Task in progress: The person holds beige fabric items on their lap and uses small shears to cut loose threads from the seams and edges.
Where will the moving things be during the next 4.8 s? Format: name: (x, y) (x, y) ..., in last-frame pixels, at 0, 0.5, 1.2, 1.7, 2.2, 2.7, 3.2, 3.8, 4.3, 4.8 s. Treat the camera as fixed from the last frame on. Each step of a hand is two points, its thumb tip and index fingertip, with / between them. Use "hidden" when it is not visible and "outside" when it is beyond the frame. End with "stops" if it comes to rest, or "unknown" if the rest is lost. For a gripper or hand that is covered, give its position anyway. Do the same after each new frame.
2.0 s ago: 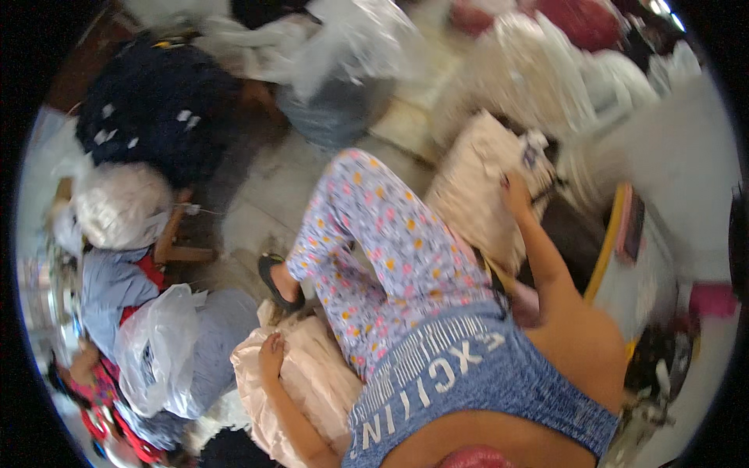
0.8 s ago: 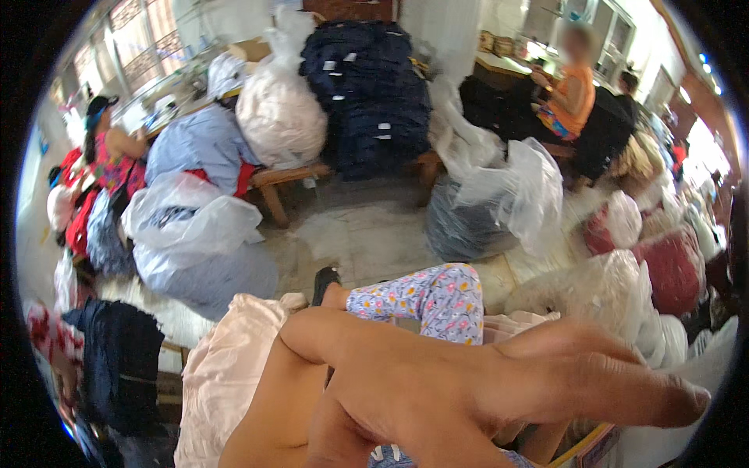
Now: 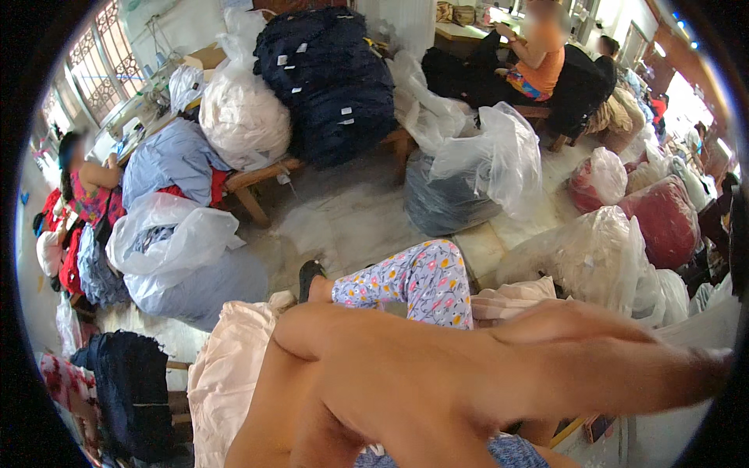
beige garment: (513, 301) (562, 338) (584, 304) (449, 285) (423, 315) (415, 313) (424, 321) (409, 316) (420, 318) (419, 320)
small red-handled thread shears: hidden (647, 342) hidden hidden (508, 290) (505, 292) (493, 298) (470, 311) (459, 356) (486, 310)
left hand: outside (486, 330)/(498, 332) (503, 314)/(511, 300) (336, 235)/(358, 229) (408, 302)/(405, 282) (457, 332)/(447, 324) (440, 296)/(445, 306) (429, 324)/(442, 346) (404, 288)/(422, 289) (387, 292)/(416, 287)
right hand: (580, 306)/(575, 311) (674, 311)/(663, 313) (661, 263)/(671, 238) (620, 271)/(618, 253) (492, 294)/(490, 288) (486, 300)/(483, 287) (472, 312)/(470, 298) (450, 325)/(447, 323) (452, 362)/(455, 353) (461, 316)/(468, 314)

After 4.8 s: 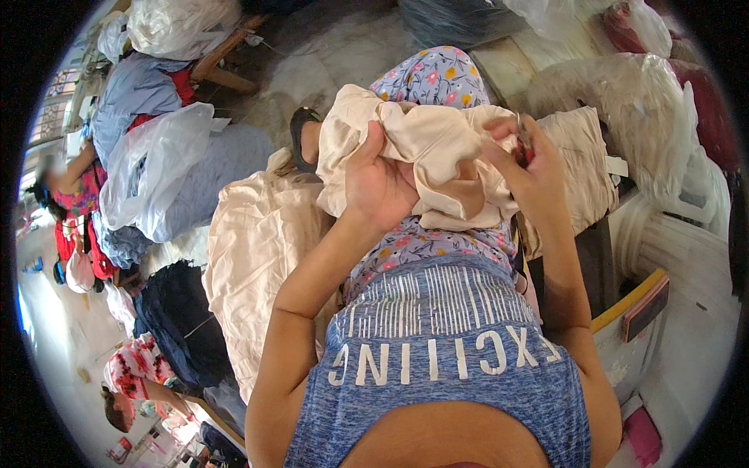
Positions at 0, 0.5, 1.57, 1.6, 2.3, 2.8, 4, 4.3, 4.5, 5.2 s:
beige garment: (424, 154) (407, 157) (402, 159) (402, 157) (404, 158) (398, 145) (383, 159) (384, 157) (383, 160) (386, 153)
small red-handled thread shears: (523, 140) (479, 159) (480, 150) (480, 150) (483, 157) (471, 146) (485, 130) hidden hidden hidden
left hand: (371, 119)/(414, 107) (399, 159)/(419, 148) (421, 169)/(412, 140) (422, 167)/(413, 139) (390, 152)/(388, 126) (410, 162)/(407, 142) (465, 148)/(444, 131) (474, 151)/(440, 132) (472, 151)/(440, 136) (475, 148)/(455, 129)
right hand: (486, 147)/(496, 144) (451, 171)/(454, 159) (449, 157)/(449, 158) (449, 155)/(449, 157) (449, 166)/(455, 159) (435, 152)/(436, 151) (469, 142)/(468, 136) (471, 138)/(472, 133) (466, 138)/(465, 132) (472, 141)/(473, 137)

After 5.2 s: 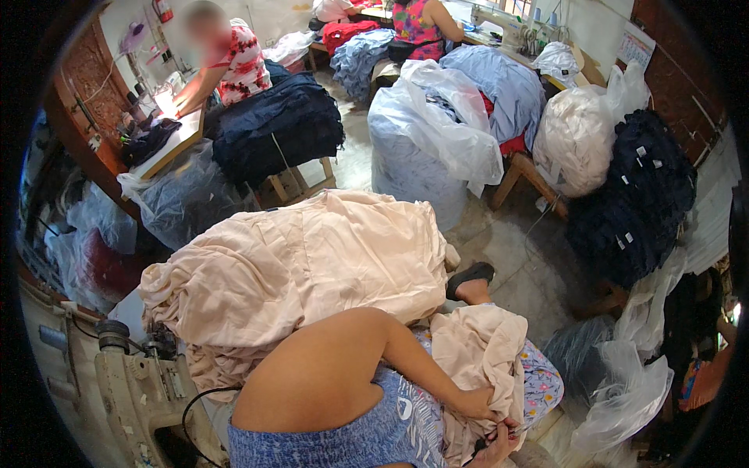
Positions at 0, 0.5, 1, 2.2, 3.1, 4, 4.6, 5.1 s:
beige garment: (480, 360) (477, 359) (475, 361) (511, 385) (521, 387) (521, 392) stops
small red-handled thread shears: hidden hidden hidden (518, 434) (539, 429) (532, 424) (527, 422) (527, 431)
left hand: (496, 423)/(503, 404) (498, 422)/(502, 405) (496, 422)/(489, 399) (516, 406)/(523, 396) (518, 403)/(525, 396) (514, 411)/(525, 402) (506, 412)/(525, 397) (534, 386)/(531, 389)
right hand: (503, 420)/(505, 419) (505, 418)/(509, 419) (501, 421)/(504, 422) (509, 415)/(513, 417) (530, 426)/(538, 417) (522, 429)/(526, 427) (517, 431)/(522, 423) (516, 416)/(522, 409)

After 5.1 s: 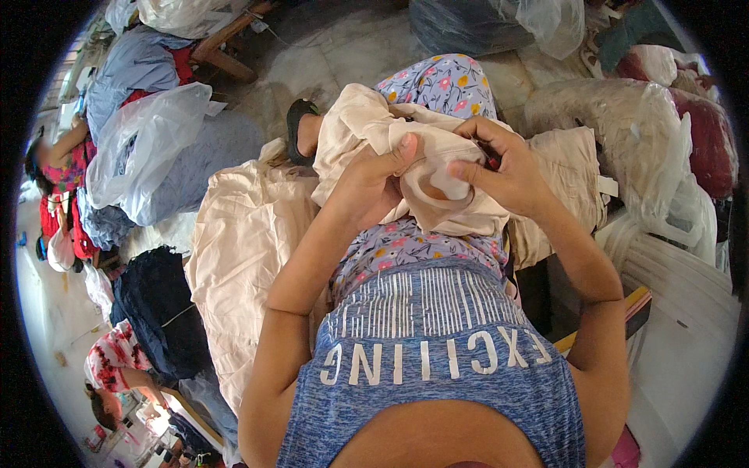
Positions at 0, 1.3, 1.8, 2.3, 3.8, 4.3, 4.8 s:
small red-handled thread shears: (489, 154) (500, 145) (506, 154) (516, 153) (492, 177) (498, 175) (459, 173)
left hand: (408, 130)/(426, 122) (373, 119)/(405, 112) (423, 161)/(405, 118) (413, 152)/(416, 121) (441, 180)/(440, 173) (438, 178)/(444, 178) (429, 177)/(440, 175)
right hand: (451, 169)/(450, 147) (471, 142)/(465, 145) (458, 152)/(467, 144) (473, 147)/(481, 142) (456, 175)/(462, 168) (459, 176)/(466, 167) (460, 189)/(456, 158)

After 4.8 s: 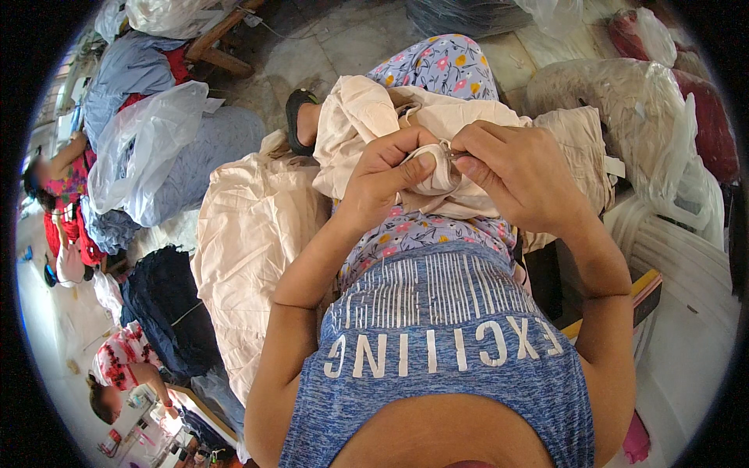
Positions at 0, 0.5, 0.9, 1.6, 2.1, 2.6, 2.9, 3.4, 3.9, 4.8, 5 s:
beige garment: (410, 129) (411, 130) (412, 129) (415, 128) (415, 129) (415, 129) (415, 128) (415, 128) (416, 128) (434, 139) (432, 138)
small red-handled thread shears: (460, 153) (457, 154) (459, 157) (462, 154) (462, 156) (462, 156) (460, 159) (461, 159) (461, 158) (527, 119) (528, 130)
left hand: (429, 158)/(441, 156) (432, 158)/(443, 158) (437, 158)/(447, 161) (434, 151)/(444, 160) (435, 161)/(444, 159) (438, 162)/(445, 158) (441, 162)/(447, 162) (443, 163)/(450, 161) (440, 163)/(447, 161) (448, 150)/(446, 142) (443, 154)/(443, 146)
right hand: (462, 170)/(456, 138) (466, 174)/(457, 138) (467, 179)/(456, 138) (468, 167)/(465, 145) (468, 175)/(461, 140) (468, 170)/(472, 153) (468, 170)/(472, 158) (467, 172)/(472, 160) (468, 172)/(464, 146) (489, 121)/(491, 121) (497, 118)/(509, 106)

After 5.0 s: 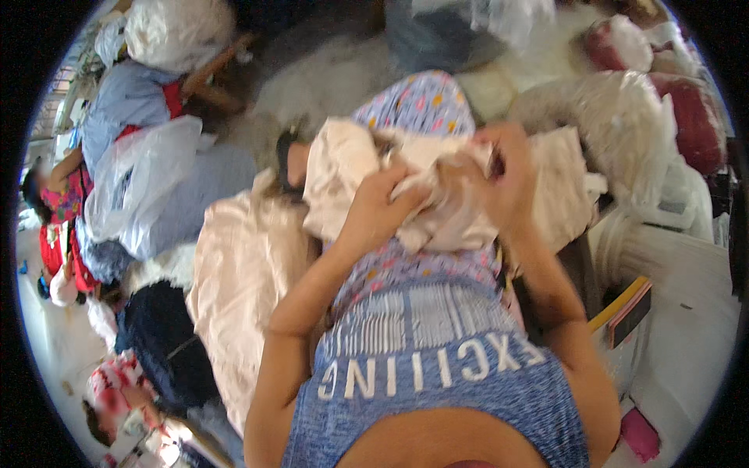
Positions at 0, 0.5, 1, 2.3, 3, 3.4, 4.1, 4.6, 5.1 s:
beige garment: (410, 178) (402, 175) (398, 189) stops
small red-handled thread shears: (496, 161) (461, 179) (463, 181) hidden hidden hidden hidden hidden hidden
left hand: (421, 192)/(420, 184) (440, 181)/(440, 177) (438, 184)/(446, 180) (439, 181)/(440, 176) (438, 183)/(439, 180) stops
right hand: (467, 154)/(477, 142) (449, 175)/(453, 169) (451, 175)/(450, 180) (449, 179)/(453, 182) (448, 179)/(451, 183) stops

